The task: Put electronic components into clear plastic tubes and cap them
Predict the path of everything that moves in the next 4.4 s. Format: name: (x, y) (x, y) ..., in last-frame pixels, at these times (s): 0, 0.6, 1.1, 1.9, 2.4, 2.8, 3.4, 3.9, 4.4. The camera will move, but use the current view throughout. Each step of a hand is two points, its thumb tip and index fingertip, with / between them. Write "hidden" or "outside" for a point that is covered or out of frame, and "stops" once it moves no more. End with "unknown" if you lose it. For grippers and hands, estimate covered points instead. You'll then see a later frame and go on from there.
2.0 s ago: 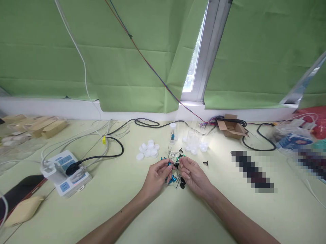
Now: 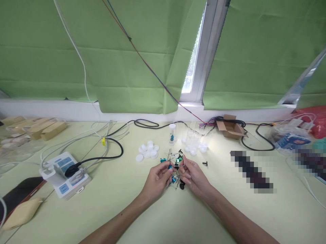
thin metal pin: (183, 163) (182, 163) (182, 163) (175, 162) (174, 162) (174, 163) stops
right hand: (184, 155)/(181, 166) (184, 155)/(182, 164) (183, 156)/(177, 163) (182, 158)/(174, 162) (182, 158)/(175, 162) (182, 159)/(176, 164) (180, 163)/(177, 166) (181, 160)/(179, 167) (182, 157)/(179, 165)

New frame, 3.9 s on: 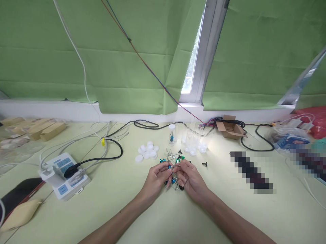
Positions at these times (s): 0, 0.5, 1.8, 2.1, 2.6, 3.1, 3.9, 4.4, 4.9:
right hand: (181, 160)/(179, 168) (181, 157)/(178, 166) (181, 159)/(175, 162) (181, 159)/(174, 161) (180, 160)/(174, 162) (181, 160)/(176, 162) (183, 158)/(177, 165) stops

